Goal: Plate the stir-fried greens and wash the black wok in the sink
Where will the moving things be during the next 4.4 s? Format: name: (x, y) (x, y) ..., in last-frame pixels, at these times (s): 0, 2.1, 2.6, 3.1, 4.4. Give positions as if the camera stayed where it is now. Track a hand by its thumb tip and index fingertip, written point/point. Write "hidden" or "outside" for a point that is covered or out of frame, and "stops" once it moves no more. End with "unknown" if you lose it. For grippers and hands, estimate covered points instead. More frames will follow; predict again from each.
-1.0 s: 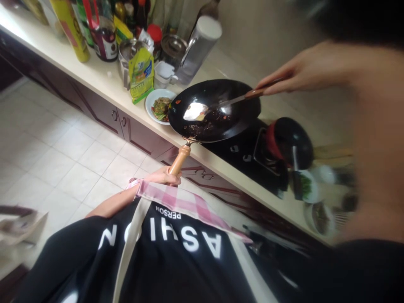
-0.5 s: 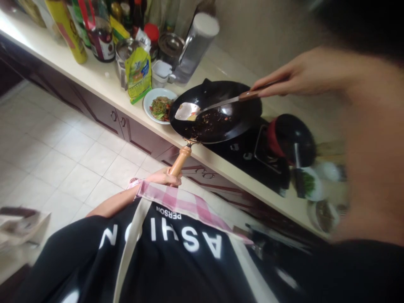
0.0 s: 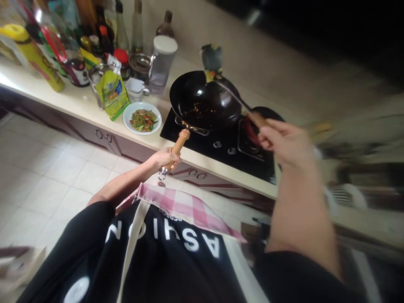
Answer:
black wok with wooden handle: (205, 101) (210, 94) stops
metal spatula with wooden handle: (232, 93) (159, 128) (159, 128) (159, 128) (160, 131)
left hand: (181, 162)/(175, 159) (148, 131)/(171, 136) (150, 136)/(174, 137) (144, 131)/(168, 132) (142, 130)/(137, 127)
right hand: (256, 129)/(257, 118) (169, 160)/(169, 146) (170, 158)/(169, 146) (171, 159)/(168, 147) (174, 160)/(170, 149)

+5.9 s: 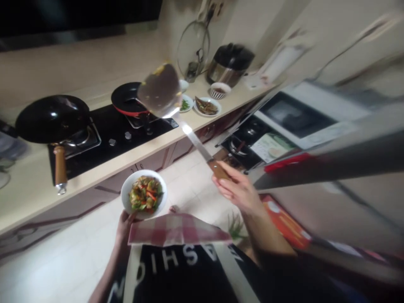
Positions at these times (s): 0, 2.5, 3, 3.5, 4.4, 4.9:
black wok with wooden handle: (54, 120) (54, 120) (73, 126) (65, 129) outside outside
metal spatula with wooden handle: (189, 135) hidden hidden (148, 124) outside outside
white plate of stir-fried greens: (144, 194) (190, 121) (190, 121) (190, 121) hidden hidden

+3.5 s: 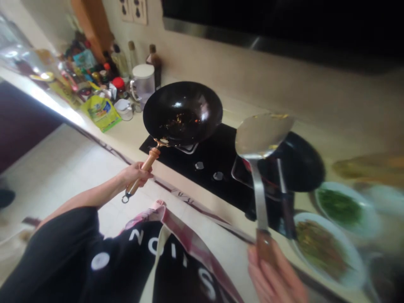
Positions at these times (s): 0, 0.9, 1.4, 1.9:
black wok with wooden handle: (182, 114) outside outside outside
metal spatula with wooden handle: (259, 192) (19, 204) outside outside
left hand: (154, 177)/(147, 172) (43, 276)/(34, 287) (27, 226)/(26, 234) outside
right hand: (253, 255)/(261, 237) (40, 208)/(55, 198) (12, 181)/(27, 177) outside

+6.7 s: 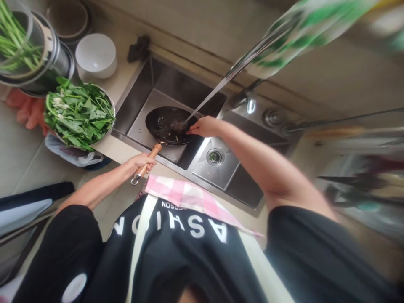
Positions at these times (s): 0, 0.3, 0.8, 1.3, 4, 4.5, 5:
black wok with wooden handle: (173, 125) (170, 124) (167, 123) stops
metal spatula with wooden handle: (182, 131) (187, 133) (179, 133) (181, 129) (188, 124) (188, 130) (186, 130)
left hand: (158, 165)/(153, 161) (158, 157)/(151, 160) (154, 162)/(145, 160) (155, 159)/(147, 158) (128, 162)/(135, 154) (134, 164)/(140, 153) (139, 163)/(142, 153)
right hand: (192, 131)/(191, 131) (194, 135)/(193, 134) (186, 134)/(186, 133) (231, 105)/(249, 95) (200, 123)/(198, 125) (198, 126)/(195, 129) (198, 123)/(193, 124)

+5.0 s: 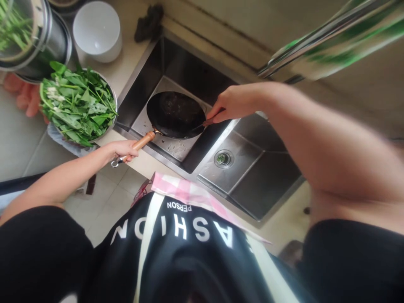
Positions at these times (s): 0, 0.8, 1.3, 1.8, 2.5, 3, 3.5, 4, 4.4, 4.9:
metal spatula with wooden handle: (194, 129) (188, 114) (186, 116) (184, 118) (191, 122) (197, 133) (191, 129) (185, 125) (196, 125) (188, 129)
left hand: (141, 160)/(145, 149) (148, 162)/(150, 152) (149, 162)/(150, 152) (150, 163)/(152, 152) (149, 162)/(152, 151) (152, 162)/(154, 152) (151, 162)/(152, 151) (151, 162)/(153, 152) (152, 161)/(153, 152) (153, 153)/(144, 153)
right hand: (209, 122)/(203, 121) (198, 121)/(197, 121) unknown

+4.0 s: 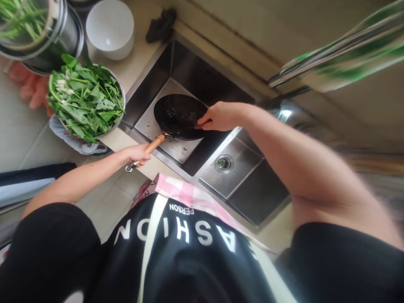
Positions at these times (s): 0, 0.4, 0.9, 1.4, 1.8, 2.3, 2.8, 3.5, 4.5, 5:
metal spatula with wooden handle: (189, 127) (199, 128) (191, 131) (200, 133) (201, 135) (206, 136) (205, 137) (193, 133) (199, 133) (208, 125)
left hand: (152, 162)/(155, 152) (154, 161)/(154, 152) (155, 153)/(146, 152) (190, 113)/(189, 110) (199, 114)/(192, 106) (194, 93)/(192, 88) (194, 104)/(192, 89) (185, 94)/(184, 90) (180, 86)/(175, 89) (185, 103)/(191, 96)
right hand: (201, 127)/(195, 127) (208, 136)/(205, 136) (209, 146)/(207, 137) (221, 160)/(216, 149) (222, 161)/(216, 152) (225, 160)/(221, 149) (227, 164)/(224, 155) (202, 139)/(200, 133) (224, 155)/(220, 147) (230, 147)/(216, 146)

